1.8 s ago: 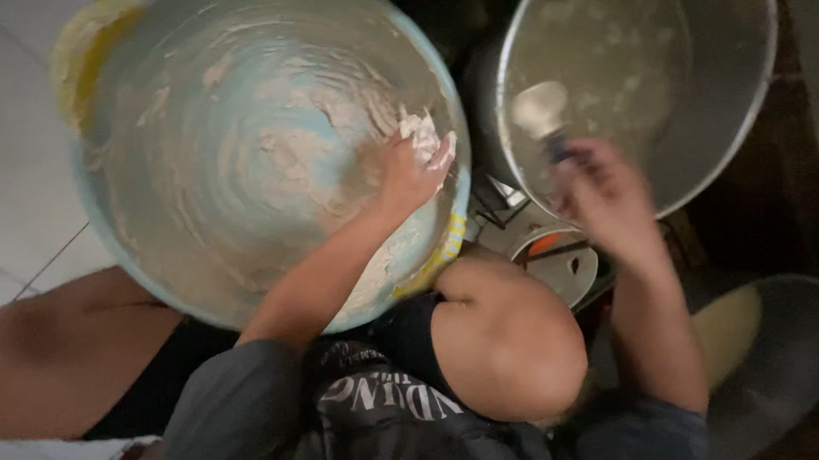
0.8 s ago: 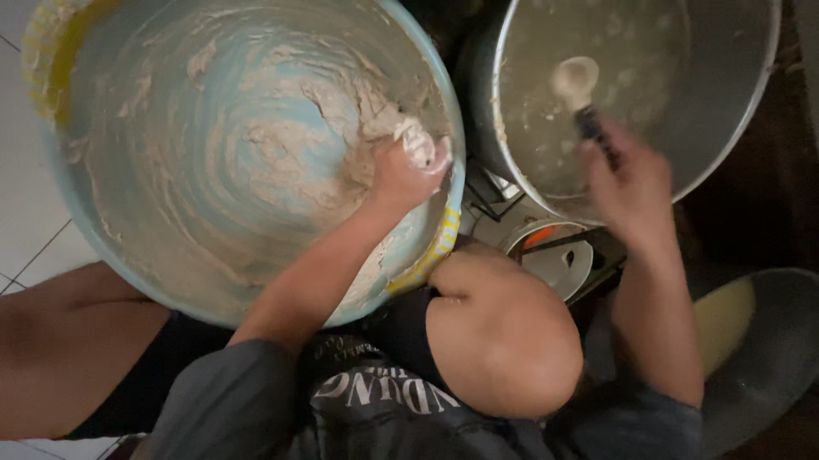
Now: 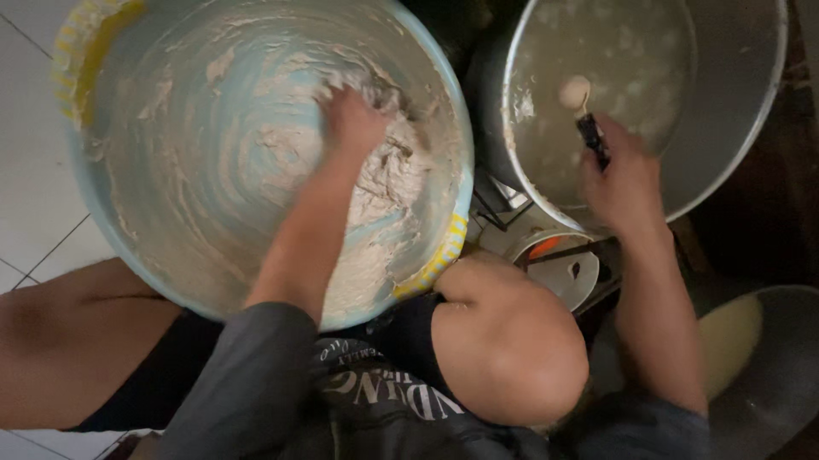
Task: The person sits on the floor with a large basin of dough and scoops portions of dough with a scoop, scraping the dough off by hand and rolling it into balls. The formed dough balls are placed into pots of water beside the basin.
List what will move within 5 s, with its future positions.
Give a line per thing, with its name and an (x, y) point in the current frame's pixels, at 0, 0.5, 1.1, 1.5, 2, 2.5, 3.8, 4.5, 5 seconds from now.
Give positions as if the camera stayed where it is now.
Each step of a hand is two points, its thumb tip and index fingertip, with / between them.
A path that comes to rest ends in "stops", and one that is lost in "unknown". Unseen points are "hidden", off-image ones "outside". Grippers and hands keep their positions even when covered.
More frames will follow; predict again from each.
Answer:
cream scoop with black handle: (584, 115) (537, 165) (540, 139) (609, 103) (494, 169) (571, 116) (618, 85) (516, 155) (549, 143)
mass of beige dough: (384, 147) (413, 151) (381, 160) (407, 138) (402, 132) (409, 135) (417, 133) (405, 131) (408, 138)
dough ball: hidden hidden hidden hidden (475, 149) (545, 104) hidden hidden hidden
left hand: (396, 106)/(345, 83) (479, 159)/(457, 165) (407, 164)/(389, 156) (450, 151)/(443, 156) (479, 167)/(475, 155) (455, 147)/(438, 158) (463, 137)/(451, 146) (439, 149)/(426, 144) (471, 151)/(453, 153)
right hand: (585, 154)/(595, 115) (571, 194)/(565, 174) (565, 169)/(553, 148) (614, 128)/(627, 105) (522, 197)/(509, 168) (595, 143)/(603, 114) (609, 132)/(615, 111) (542, 187)/(532, 156) (566, 183)/(565, 148)

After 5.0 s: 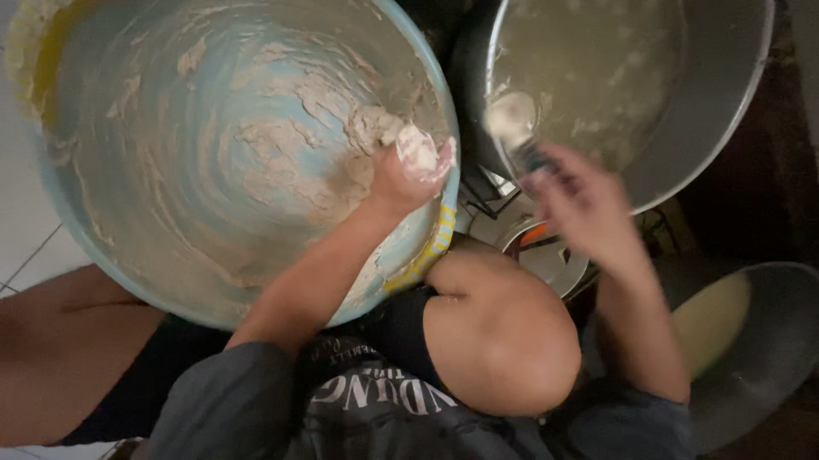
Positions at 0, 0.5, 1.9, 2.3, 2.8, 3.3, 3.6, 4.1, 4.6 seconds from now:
cream scoop with black handle: (521, 141) (468, 172) (485, 162) (564, 107) (464, 178) (548, 95) (601, 71) (462, 173) (557, 97)
mass of beige dough: (381, 138) (374, 123) (378, 119) (378, 126) (366, 131) (380, 132) (383, 121) (368, 124) (378, 124)
dough ball: hidden hidden hidden hidden (446, 157) (542, 72) hidden hidden hidden
left hand: (446, 149)/(428, 152) (378, 147)/(364, 126) (413, 164)/(397, 141) (431, 147)/(417, 153) (450, 171)/(443, 157) (412, 151)/(400, 140) (441, 143)/(433, 142) (450, 170)/(441, 153) (431, 144)/(420, 147)
right hand: (538, 181)/(537, 145) (499, 196)/(483, 170) (512, 191)/(499, 165) (565, 134)/(564, 100) (490, 208)/(475, 168) (556, 136)/(556, 103) (585, 123)/(595, 97) (495, 197)/(476, 177) (569, 125)/(569, 93)

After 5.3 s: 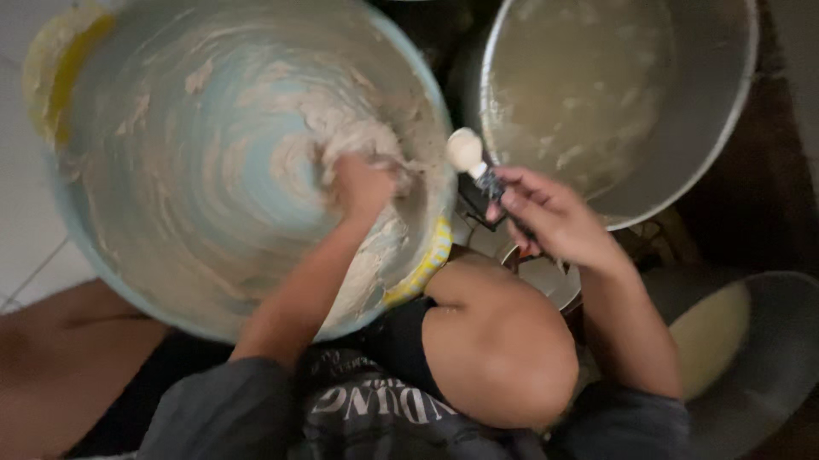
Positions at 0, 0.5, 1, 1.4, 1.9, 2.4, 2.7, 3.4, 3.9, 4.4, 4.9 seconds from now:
cream scoop with black handle: (479, 171) (529, 90) (466, 187) (552, 128) (478, 191) (514, 168) (574, 129) (467, 199) (580, 139) (471, 201) (591, 122)
mass of beige dough: (362, 143) (376, 140) (373, 146) (367, 141) (373, 149) (360, 136) (391, 155) (377, 167) (389, 160) (369, 168) (380, 160)
dough ball: hidden hidden (447, 168) (546, 102) hidden hidden hidden hidden hidden hidden hidden
dough ball: hidden hidden hidden hidden (433, 183) (502, 145) hidden hidden hidden hidden hidden
dough ball: hidden hidden hidden hidden hidden hidden hidden (449, 179) (558, 123) hidden hidden
dough ball: hidden hidden hidden hidden hidden hidden hidden hidden hidden (452, 183) (585, 100)
left hand: (392, 175)/(375, 181) (428, 159)/(422, 163) (458, 177)/(451, 168) (412, 148)/(399, 161) (454, 183)/(435, 179) (406, 158)/(386, 137) (421, 164)/(403, 153) (454, 192)/(445, 181) (428, 178)/(425, 175) (458, 194)/(456, 182) (398, 175)/(365, 165)
right hand: (509, 198)/(491, 176) (540, 127)/(549, 102) (499, 222)/(488, 187) (565, 174)/(559, 141) (509, 224)/(502, 182) (543, 199)/(528, 171) (589, 162)/(600, 131) (493, 224)/(478, 194) (593, 162)/(598, 132) (497, 229)/(485, 195) (598, 156)/(606, 122)

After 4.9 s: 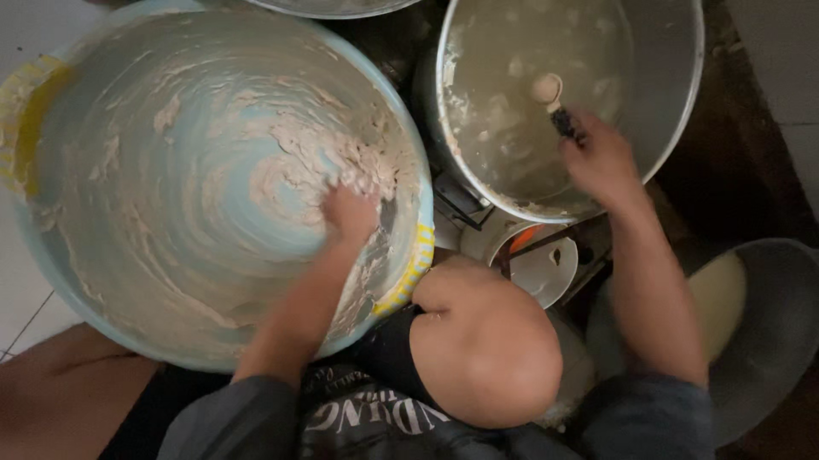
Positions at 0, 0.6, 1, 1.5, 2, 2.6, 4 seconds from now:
cream scoop with black handle: (555, 109) (580, 92) (453, 191) (527, 147) (464, 193) (490, 148) (511, 108)
dough ball: hidden hidden (421, 183) (516, 125) hidden hidden hidden
dough ball: hidden hidden hidden hidden (412, 196) (475, 125) hidden
left hand: (376, 181)/(342, 175) (414, 159)/(405, 170) (439, 186)/(425, 181) (388, 167)/(380, 173) (429, 185)/(415, 188) (380, 186)/(362, 193) (398, 171)/(387, 175)
right hand: (566, 142)/(570, 108) (586, 130)/(595, 98) (477, 221)/(472, 189) (541, 182)/(534, 149) (492, 226)/(483, 192) (514, 173)/(499, 149) (532, 133)/(523, 106)

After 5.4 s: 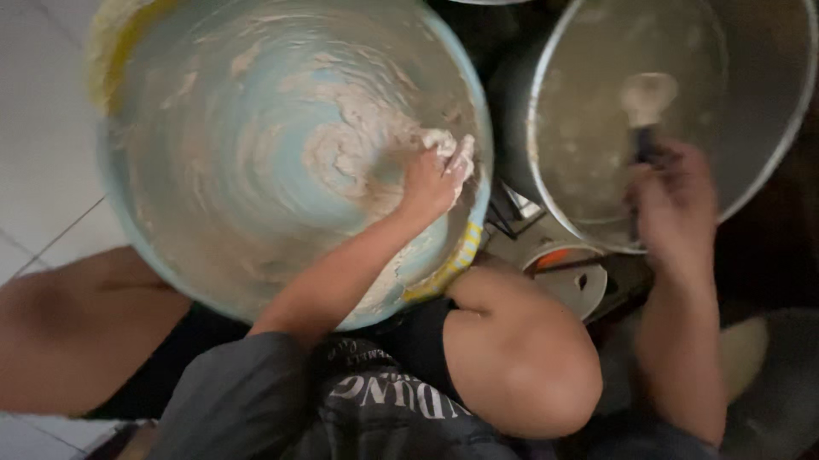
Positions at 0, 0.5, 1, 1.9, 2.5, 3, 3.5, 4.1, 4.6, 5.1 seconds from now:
cream scoop with black handle: (645, 123) (488, 201) (584, 119) (516, 181) (617, 122) (485, 184) (571, 131) (503, 179) (528, 157) (611, 112)
mass of beige dough: (403, 147) (409, 149) (408, 151) (394, 128) (403, 137) (385, 144) (403, 142) (405, 140) (382, 135) (415, 138)
dough ball: hidden (473, 178) (574, 98) hidden hidden hidden hidden hidden hidden hidden
dough ball: hidden hidden hidden hidden hidden (472, 162) (571, 104) hidden hidden hidden
dough ball: hidden hidden hidden hidden hidden hidden hidden (469, 168) (522, 130) hidden
left hand: (466, 159)/(456, 155) (477, 190)/(470, 178) (446, 162)/(437, 158) (440, 155)/(419, 127) (473, 150)/(461, 151) (469, 174)/(467, 158) (443, 142)/(425, 134) (486, 169)/(471, 160) (425, 135)/(412, 139) (463, 150)/(454, 150)
right hand: (636, 167)/(642, 148) (513, 235)/(499, 198) (590, 155)/(595, 128) (543, 221)/(529, 185) (611, 167)/(609, 153) (508, 221)/(496, 185) (580, 180)/(576, 142) (529, 227)/(525, 189) (548, 203)/(540, 172) (604, 163)/(609, 136)

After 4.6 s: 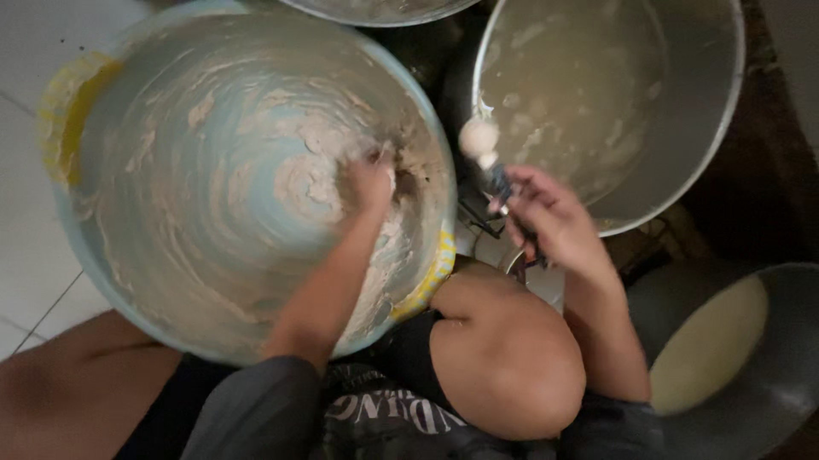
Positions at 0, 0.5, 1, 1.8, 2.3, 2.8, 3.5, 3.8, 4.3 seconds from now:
cream scoop with black handle: (489, 161) (562, 105) (448, 196) (522, 94) (464, 194) (520, 134) (462, 194) (496, 174) (584, 114)
mass of beige dough: (352, 160) (381, 159) (362, 169) (388, 171) (368, 166) (372, 170) (363, 163) (381, 144) (367, 169)
dough ball: hidden hidden hidden hidden (436, 182) (512, 110) hidden hidden hidden
dough ball: hidden hidden hidden hidden hidden hidden (438, 180) (481, 153) hidden
left hand: (394, 153)/(383, 158) (429, 163)/(420, 164) (430, 186)/(422, 168) (420, 165)/(424, 179) (451, 182)/(441, 172) (412, 170)/(403, 173) (450, 181)/(439, 169) (408, 135)/(392, 114) (424, 252)/(414, 246)
right hand: (516, 203)/(504, 173) (564, 154)/(565, 128) (478, 225)/(459, 199) (532, 132)/(540, 107) (494, 230)/(481, 197) (540, 177)/(531, 145) (493, 227)/(478, 187) (535, 213)/(515, 173) (590, 155)/(599, 130)

